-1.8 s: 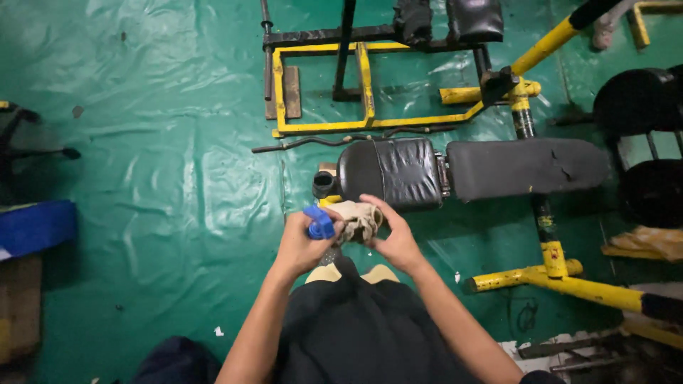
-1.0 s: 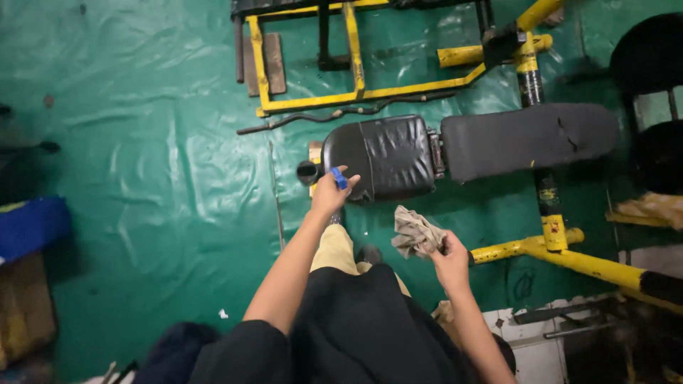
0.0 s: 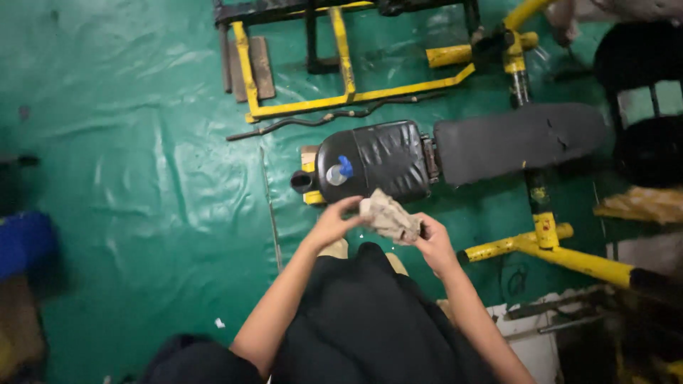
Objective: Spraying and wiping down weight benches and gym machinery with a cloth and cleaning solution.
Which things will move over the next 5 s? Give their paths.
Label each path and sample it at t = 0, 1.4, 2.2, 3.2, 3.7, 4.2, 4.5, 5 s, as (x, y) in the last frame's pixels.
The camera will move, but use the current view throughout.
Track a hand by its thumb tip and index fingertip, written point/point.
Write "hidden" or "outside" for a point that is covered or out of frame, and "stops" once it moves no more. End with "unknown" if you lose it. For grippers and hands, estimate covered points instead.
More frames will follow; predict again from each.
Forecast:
beige cleaning cloth: (388, 217) (236, 245) (202, 232) (257, 219) (174, 206) (119, 202) (128, 201) (139, 219)
left hand: (364, 219)/(361, 198) (209, 250)/(225, 243) (196, 228)/(206, 227) (237, 242)/(235, 230) (137, 232)/(140, 217) (80, 230)/(79, 216) (89, 219)/(78, 215) (87, 227)/(67, 225)
right hand: (405, 233)/(405, 222) (264, 254)/(256, 247) (225, 246)/(215, 236) (292, 225)/(285, 216) (202, 216)/(200, 202) (154, 212)/(152, 197) (169, 207)/(165, 196) (203, 210)/(191, 201)

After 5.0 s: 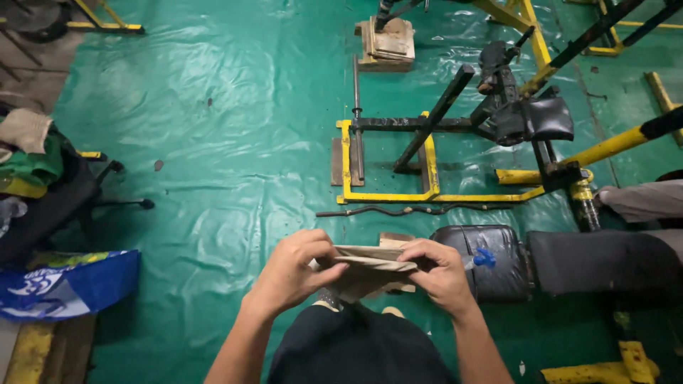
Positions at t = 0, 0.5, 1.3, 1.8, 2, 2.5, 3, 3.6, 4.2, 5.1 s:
beige cleaning cloth: (368, 269) (413, 287) (413, 268) (350, 225) (350, 205) (368, 227) (392, 221) (385, 222) (392, 237) (351, 229)
left hand: (342, 268)/(328, 263) (387, 285)/(379, 278) (384, 298)/(388, 279) (300, 214)/(332, 205) (307, 202)/(319, 178) (284, 202)/(315, 197) (322, 215)/(324, 209) (314, 215)/(317, 213) (347, 191)/(369, 175) (322, 197)/(364, 174)
right hand: (406, 272)/(403, 262) (442, 289)/(437, 274) (435, 255)/(436, 240) (440, 175)/(444, 166) (427, 195)/(429, 188) (450, 215)/(454, 203) (464, 211)/(465, 202) (454, 204)/(450, 197) (466, 254)/(462, 242) (416, 244)/(382, 224)

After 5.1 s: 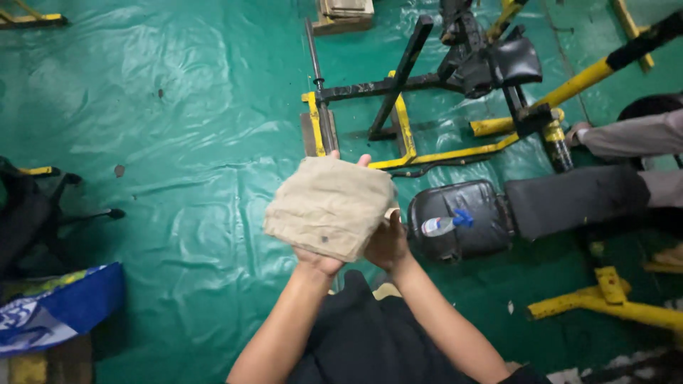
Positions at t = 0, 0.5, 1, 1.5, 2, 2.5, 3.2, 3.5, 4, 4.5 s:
beige cleaning cloth: (331, 208) (396, 209) (340, 210) (295, 191) (300, 184) (304, 197) (392, 212) (395, 220) (376, 208) (341, 202)
left hand: (296, 183)/(334, 153) (298, 233)/(341, 211) (306, 203)/(345, 185) (274, 161)/(319, 146) (261, 161)/(312, 153) (263, 172)/(318, 164) (348, 187)/(397, 178) (338, 194)/(388, 185) (349, 204)/(338, 191) (302, 187)/(299, 174)
right hand: (397, 211)/(361, 197) (434, 194)/(421, 172) (346, 262)/(334, 242) (283, 259)/(275, 230) (320, 170)/(333, 159) (321, 167)/(332, 136) (409, 186)/(400, 174) (414, 189)/(402, 188) (400, 186)/(384, 185) (370, 191)/(363, 173)

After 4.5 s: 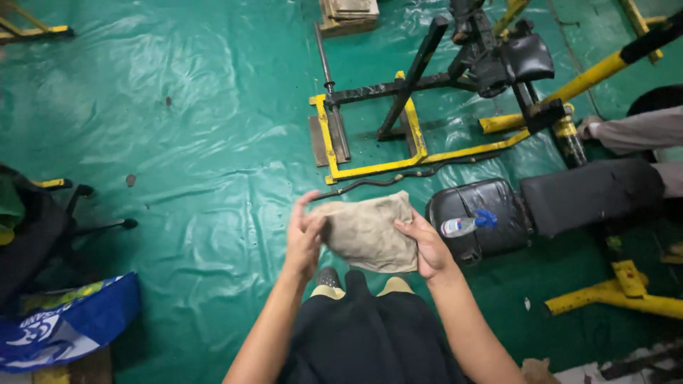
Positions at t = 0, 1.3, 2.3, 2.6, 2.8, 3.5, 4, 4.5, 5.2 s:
beige cleaning cloth: (368, 233) (459, 236) (383, 225) (361, 226) (354, 225) (369, 239) (421, 268) (459, 276) (409, 254)
left hand: (329, 218)/(325, 205) (431, 218)/(407, 186) (422, 232)/(380, 178) (403, 230)/(368, 177) (395, 229)/(361, 174) (333, 202)/(335, 191) (384, 233)/(383, 226) (416, 257)/(416, 253) (355, 252)/(364, 229)
right hand: (398, 221)/(388, 201) (447, 228)/(427, 196) (424, 220)/(377, 177) (404, 219)/(369, 172) (387, 213)/(359, 178) (406, 203)/(372, 192) (472, 226)/(418, 226) (516, 234)/(458, 237) (449, 231)/(430, 224)

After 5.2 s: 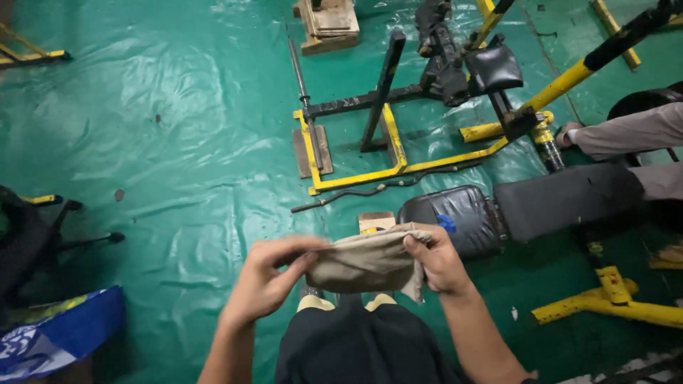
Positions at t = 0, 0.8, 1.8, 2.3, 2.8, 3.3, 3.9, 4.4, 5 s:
clear spray bottle with blue trigger: (441, 225) (441, 225) (441, 225) (441, 225) (441, 225) (441, 225) (441, 225) (441, 225) (495, 248)
beige cleaning cloth: (365, 262) (306, 231) (417, 255) (417, 236) (376, 252) (359, 291) (496, 343) (519, 325) (576, 273)
left hand: (310, 260)/(319, 237) (306, 228)/(322, 213) (385, 194)/(385, 197) (460, 250)/(443, 196) (385, 223)/(359, 186) (365, 257)/(364, 255) (479, 294)/(472, 285) (445, 257)/(412, 218) (508, 237)/(491, 221)
right hand: (407, 240)/(391, 234) (325, 226)/(331, 192) (470, 233)/(437, 225) (453, 230)/(426, 186) (409, 231)/(381, 215) (409, 272)/(382, 257) (531, 330)/(496, 313) (561, 314)/(525, 295) (605, 261)/(573, 252)

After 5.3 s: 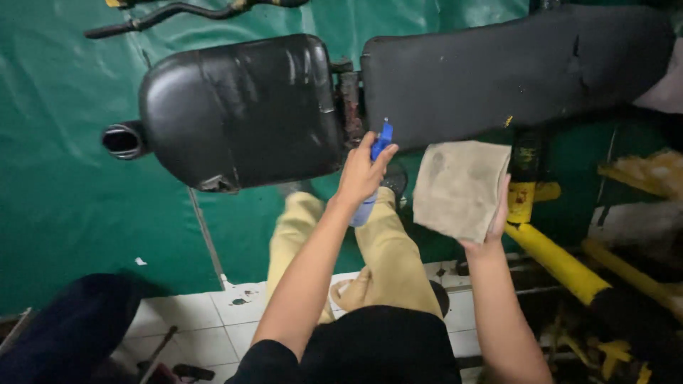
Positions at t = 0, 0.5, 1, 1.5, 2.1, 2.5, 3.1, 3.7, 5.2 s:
clear spray bottle with blue trigger: (370, 181) (369, 167) (350, 172) (350, 173) (355, 163) (347, 163) (347, 164) (378, 167) (369, 165)
beige cleaning cloth: (461, 190) (413, 130) (395, 138) (397, 126) (411, 154) (377, 97) (387, 108) (415, 148) (405, 118)
left hand: (393, 146)/(382, 139) (382, 134)/(382, 129) (346, 143)/(360, 133) (350, 132)/(360, 129) (361, 118)/(368, 119) (349, 118)/(358, 115) (354, 122)/(365, 124) (386, 124)/(392, 125) (369, 118)/(378, 115)
right hand: (508, 177)/(471, 155) (385, 144)/(393, 112) (374, 153)/(370, 124) (376, 132)/(378, 100) (403, 160)/(403, 135) (357, 107)/(357, 75) (366, 111)/(376, 74) (395, 153)/(400, 127) (380, 115)/(382, 85)

